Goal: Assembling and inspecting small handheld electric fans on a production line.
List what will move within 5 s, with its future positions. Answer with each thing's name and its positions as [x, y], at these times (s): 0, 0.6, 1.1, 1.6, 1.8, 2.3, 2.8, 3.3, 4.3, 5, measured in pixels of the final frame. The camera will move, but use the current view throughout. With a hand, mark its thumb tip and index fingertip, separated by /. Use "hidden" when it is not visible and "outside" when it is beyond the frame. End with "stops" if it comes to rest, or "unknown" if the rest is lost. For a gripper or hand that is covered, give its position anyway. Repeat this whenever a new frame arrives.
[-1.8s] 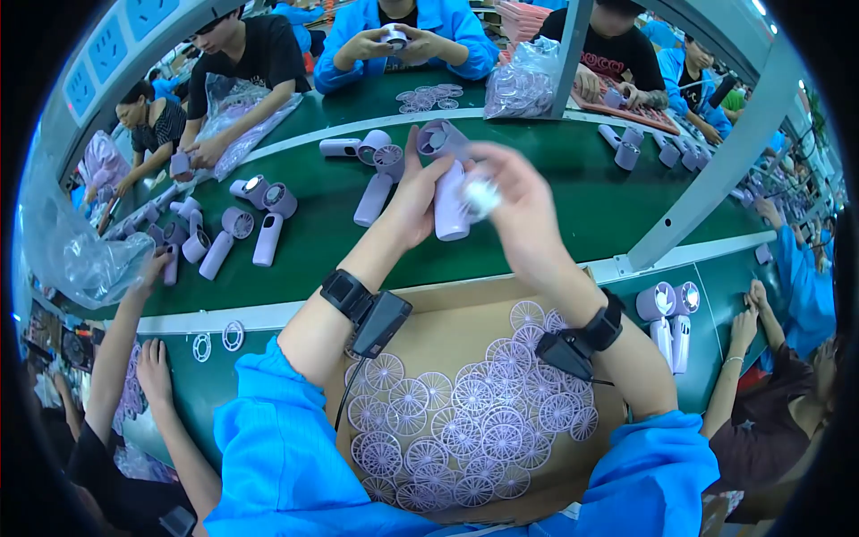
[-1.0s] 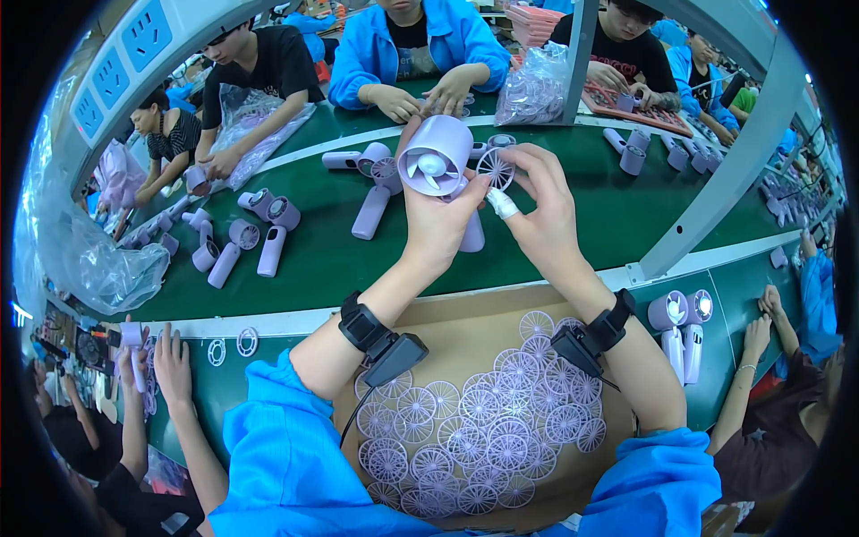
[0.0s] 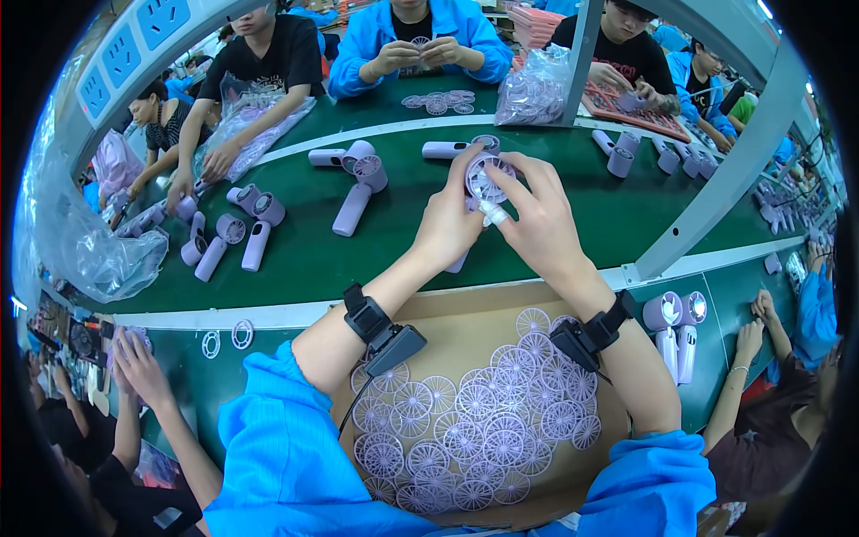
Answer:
lilac handheld fan: [472, 208] [478, 209] [506, 205] [505, 209] [461, 196] stops
round lilac fan grille: [490, 179] [494, 178] [508, 170] [499, 172] hidden hidden hidden hidden hidden hidden
left hand: [486, 208]/[476, 145] [493, 209]/[483, 148] [498, 178]/[500, 141] [488, 181]/[493, 159] [466, 203]/[457, 175] [488, 247]/[489, 250] [475, 258]/[475, 246] [464, 256]/[460, 243] [453, 247]/[444, 241] [462, 248]/[454, 240]
right hand: [500, 208]/[493, 170] [508, 202]/[498, 167] [514, 177]/[512, 143] [522, 172]/[511, 166] [489, 226]/[482, 216] [488, 271]/[480, 271] [486, 266]/[483, 271] [475, 253]/[474, 265] [488, 254]/[492, 264] [492, 256]/[489, 254]

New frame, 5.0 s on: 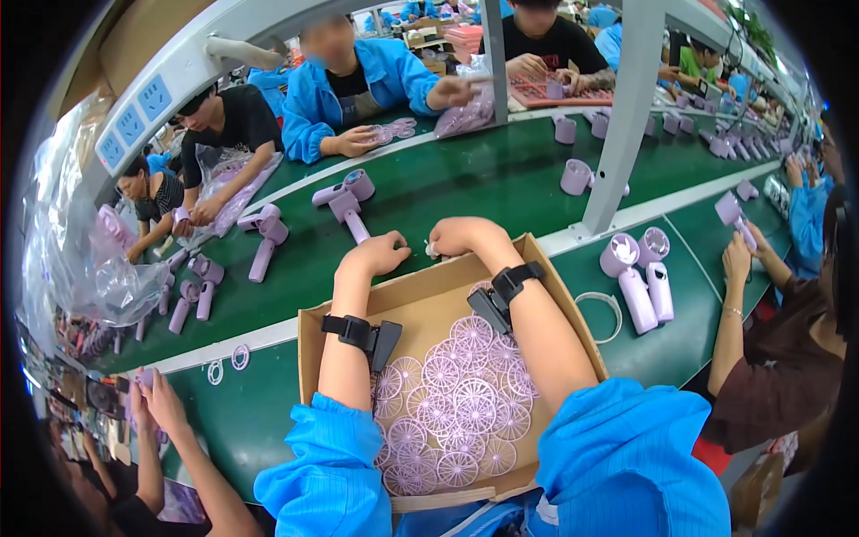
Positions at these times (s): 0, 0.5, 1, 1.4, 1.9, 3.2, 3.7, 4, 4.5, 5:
lilac handheld fan: [585, 180] [585, 180] [585, 180] [585, 180] [576, 176] [341, 204] [334, 223] [335, 223] [340, 215] [386, 163]
round lilac fan grille: hidden hidden hidden hidden hidden hidden hidden hidden [389, 322] [416, 168]
left hand: [405, 253]/[401, 248] [409, 247]/[403, 239] [404, 250]/[400, 238] [401, 250]/[397, 236] [395, 251]/[390, 238] [344, 183]/[309, 187] [320, 206]/[327, 206] [321, 206]/[326, 206] [327, 197]/[329, 196] [396, 170]/[334, 118]
right hand: [433, 253]/[433, 252] [441, 250]/[438, 251] [438, 246]/[435, 250] [494, 177]/[500, 178] [566, 178]/[552, 144] [379, 321]/[371, 314] [408, 390]/[374, 359] [401, 397]/[373, 388] [386, 340]/[386, 336] [414, 167]/[409, 152]

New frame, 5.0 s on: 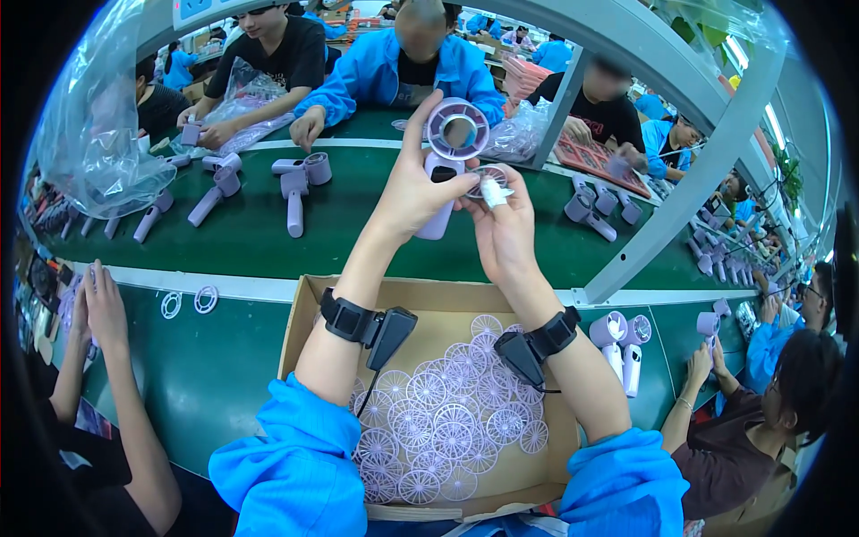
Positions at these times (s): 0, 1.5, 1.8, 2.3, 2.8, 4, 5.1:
lilac handheld fan: [447, 164] [445, 198] [437, 193] [448, 209] [447, 210] [456, 220] [424, 219]
left hand: [478, 179]/[437, 96] [468, 200]/[455, 140] [467, 184]/[450, 146] [434, 155]/[469, 202] [436, 155]/[467, 205] [443, 172]/[472, 219] [440, 206]/[430, 191]
right hand: [485, 182]/[485, 166] [470, 197]/[482, 162] [469, 196]/[484, 164] [473, 195]/[483, 162] [471, 200]/[476, 167] [464, 195]/[475, 168] [464, 216]/[454, 209]

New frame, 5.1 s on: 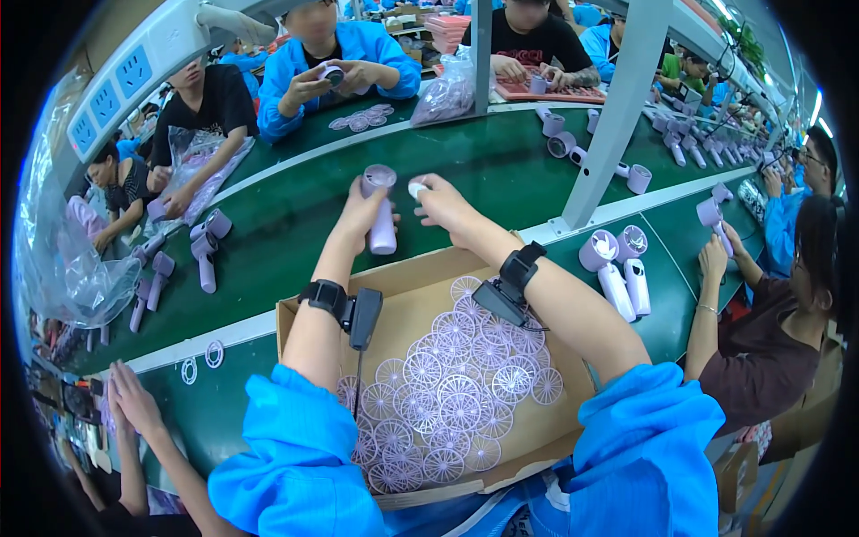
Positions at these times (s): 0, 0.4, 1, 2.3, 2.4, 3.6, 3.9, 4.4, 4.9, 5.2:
lilac handheld fan: [380, 207] [365, 209] [293, 216] stops
lilac handheld fan: [550, 122] [550, 122] [550, 122] [380, 210] [380, 211] [344, 200] [347, 201] [365, 215] [368, 220] [375, 220]
left hand: [393, 189]/[381, 177] [389, 249]/[389, 232] [402, 259]/[398, 254] [376, 190]/[333, 167] [376, 190]/[333, 167] [356, 180]/[277, 153] [357, 180]/[279, 153] [309, 170]/[364, 181] [307, 172]/[371, 201] [311, 171]/[374, 209]
right hand: [417, 189]/[408, 186] [397, 234]/[392, 236] [531, 143]/[551, 135] [379, 396]/[344, 392] [380, 397]/[344, 395] [372, 187]/[368, 152] [375, 193]/[358, 164] [377, 180]/[368, 145] [372, 195]/[358, 159] [375, 193]/[359, 160]

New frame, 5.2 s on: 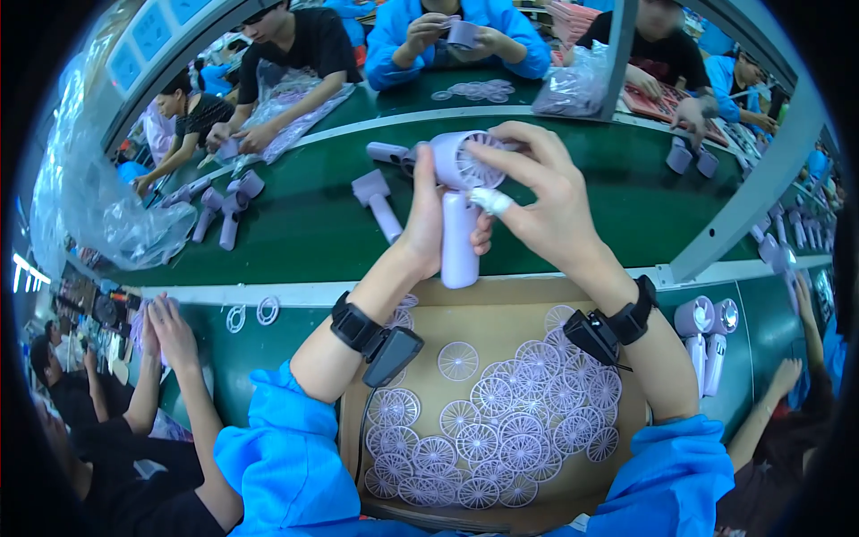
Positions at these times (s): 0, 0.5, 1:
lilac handheld fan: [460, 201] [453, 217] [458, 209]
round lilac fan grille: [481, 161] [462, 176] [465, 166]
left hand: [407, 145]/[476, 208] [418, 153]/[471, 220] [454, 163]/[460, 147]
right hand: [482, 192]/[472, 149] [463, 195]/[475, 126] [472, 182]/[466, 141]

